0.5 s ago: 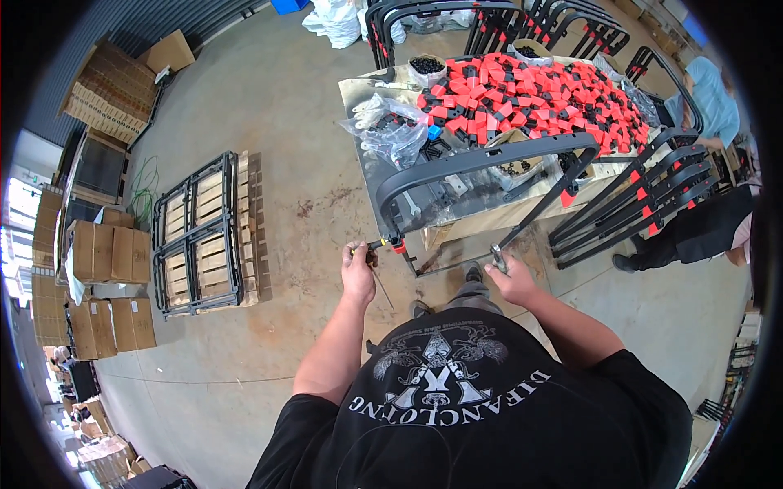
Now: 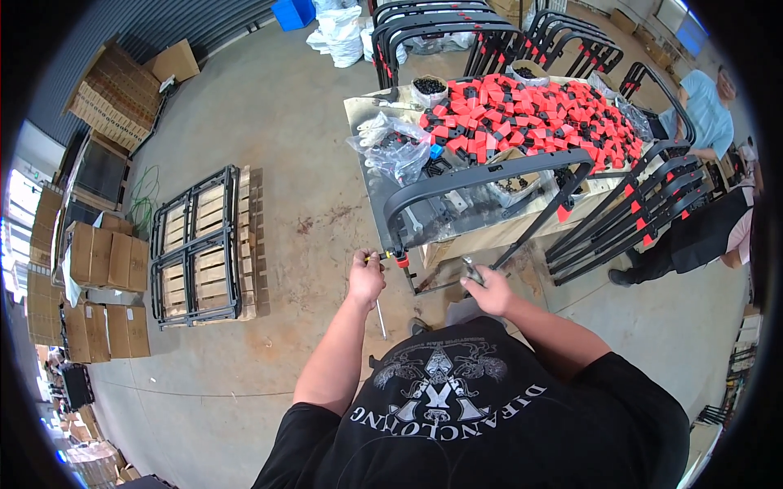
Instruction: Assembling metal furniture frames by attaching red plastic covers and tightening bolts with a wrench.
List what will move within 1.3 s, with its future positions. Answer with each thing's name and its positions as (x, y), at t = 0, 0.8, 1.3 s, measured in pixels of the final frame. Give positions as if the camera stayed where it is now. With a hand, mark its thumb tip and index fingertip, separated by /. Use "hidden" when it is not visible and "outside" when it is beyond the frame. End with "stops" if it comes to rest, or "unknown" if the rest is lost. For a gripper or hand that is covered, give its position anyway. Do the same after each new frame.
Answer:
metal wrench: (473, 271) (419, 293) (411, 283)
right hand: (465, 280)/(470, 278) (407, 271)/(410, 271) (401, 275)/(402, 282)

